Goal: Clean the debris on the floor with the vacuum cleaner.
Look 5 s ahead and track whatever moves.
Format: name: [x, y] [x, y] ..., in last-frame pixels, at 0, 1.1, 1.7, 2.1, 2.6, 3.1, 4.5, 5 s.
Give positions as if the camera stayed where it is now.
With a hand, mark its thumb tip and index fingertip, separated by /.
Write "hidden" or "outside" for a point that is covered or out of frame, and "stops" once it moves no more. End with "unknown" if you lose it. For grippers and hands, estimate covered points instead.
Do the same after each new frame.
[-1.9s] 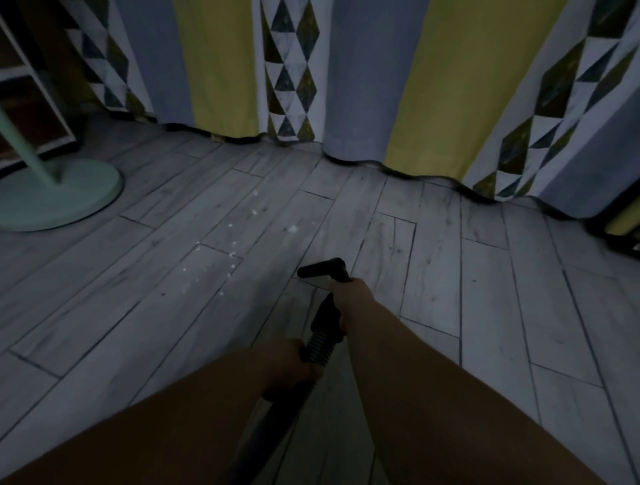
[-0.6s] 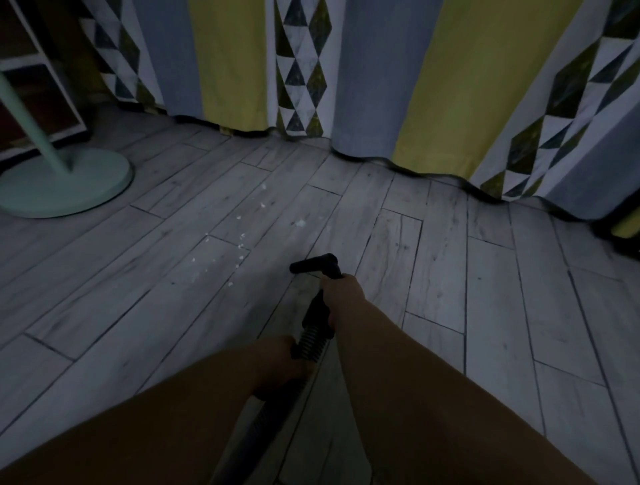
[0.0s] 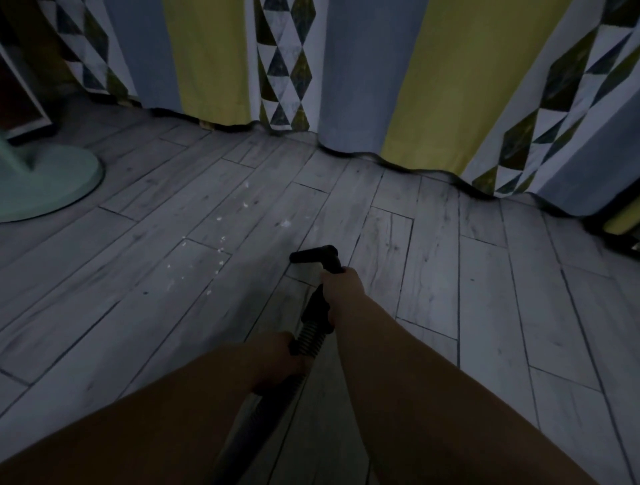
gray vacuum hose with black suction head: [317, 308] [324, 278] [308, 268] [293, 273] [271, 295] [265, 308] [188, 381] [148, 407]
left hand: [313, 359]/[294, 350] [315, 310]/[300, 308] [300, 301]/[284, 300] [285, 309]/[268, 310] [261, 340]/[250, 340] [253, 358]/[238, 356] [163, 463]/[154, 455] outside
right hand: [323, 275]/[329, 273] [340, 249]/[340, 247] [323, 239]/[330, 236] [305, 245]/[309, 243] [285, 265]/[289, 262] [274, 276]/[289, 274] [207, 335]/[210, 333] [170, 351]/[175, 344]

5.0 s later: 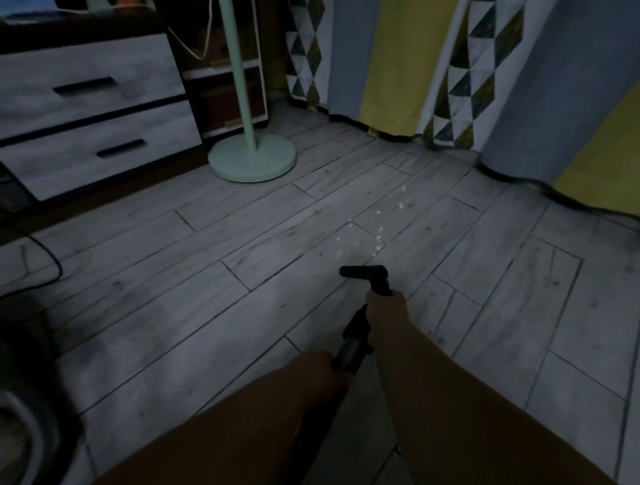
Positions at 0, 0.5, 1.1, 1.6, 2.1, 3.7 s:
gray vacuum hose with black suction head: [358, 325] [350, 307] [365, 288] [360, 276] [365, 263] [405, 313]
left hand: [352, 373]/[335, 371] [346, 345]/[330, 343] [362, 320]/[348, 291] [357, 305]/[347, 273] [359, 285]/[354, 255] [404, 340]/[391, 300]
right hand: [371, 294]/[371, 292] [365, 279]/[364, 278] [378, 260]/[377, 264] [373, 252]/[375, 252] [376, 242]/[374, 246] [413, 282]/[411, 281]

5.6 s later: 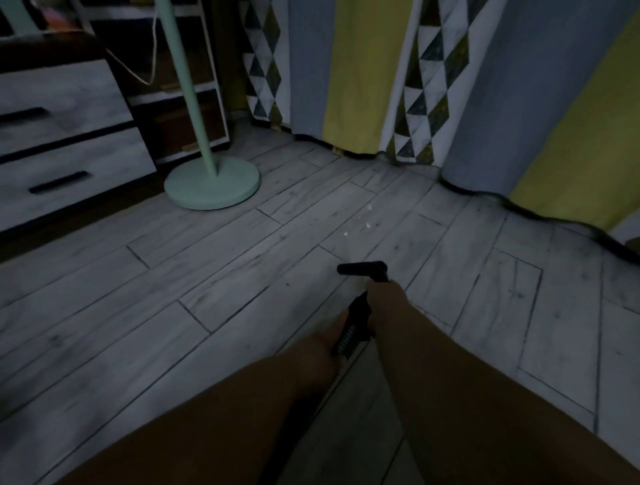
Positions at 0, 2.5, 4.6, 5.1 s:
gray vacuum hose with black suction head: [359, 312] [381, 239] hidden [279, 307]
left hand: [343, 354]/[349, 302] [386, 253]/[374, 229] unknown
right hand: [372, 282]/[373, 285] [391, 220]/[390, 213] unknown

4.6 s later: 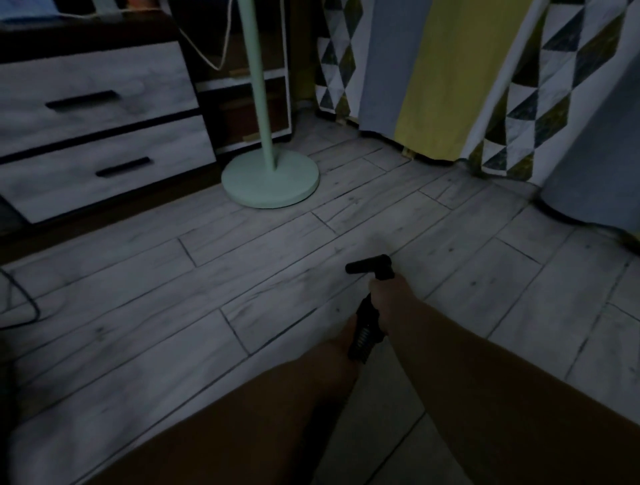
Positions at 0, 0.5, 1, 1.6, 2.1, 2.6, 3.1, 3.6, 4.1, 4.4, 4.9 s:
gray vacuum hose with black suction head: hidden [334, 369] [290, 405] [289, 344] [322, 301] [366, 268] [336, 249] [311, 242] [241, 280] [208, 294] [155, 314]

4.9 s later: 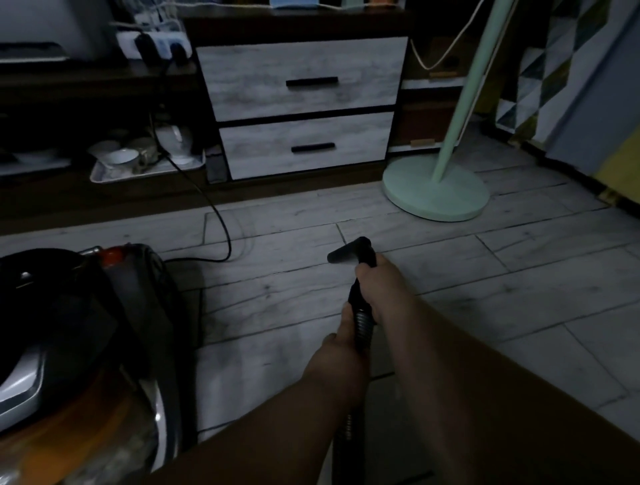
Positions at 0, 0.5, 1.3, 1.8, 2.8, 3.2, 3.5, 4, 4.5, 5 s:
gray vacuum hose with black suction head: [359, 298] [321, 303] [593, 476] outside hidden hidden hidden hidden hidden hidden
left hand: [361, 353]/[343, 295] [329, 352]/[308, 298] outside/[578, 478] outside unknown
right hand: [360, 266]/[364, 256] [318, 269]/[329, 258] [602, 417]/[611, 415] outside unknown

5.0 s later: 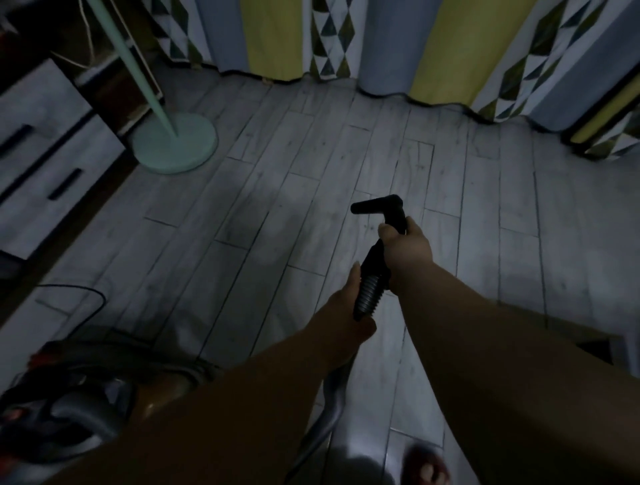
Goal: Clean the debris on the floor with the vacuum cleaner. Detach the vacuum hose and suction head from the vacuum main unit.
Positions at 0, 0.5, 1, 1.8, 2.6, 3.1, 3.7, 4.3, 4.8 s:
gray vacuum hose with black suction head: [376, 263] [350, 337] [236, 454] outside outside outside outside outside outside
left hand: [371, 317]/[358, 258] [354, 415]/[325, 339] outside/[200, 462] outside outside outside outside outside outside
right hand: [384, 226]/[394, 216] [353, 288]/[369, 265] [242, 387]/[272, 346] outside outside outside outside outside outside

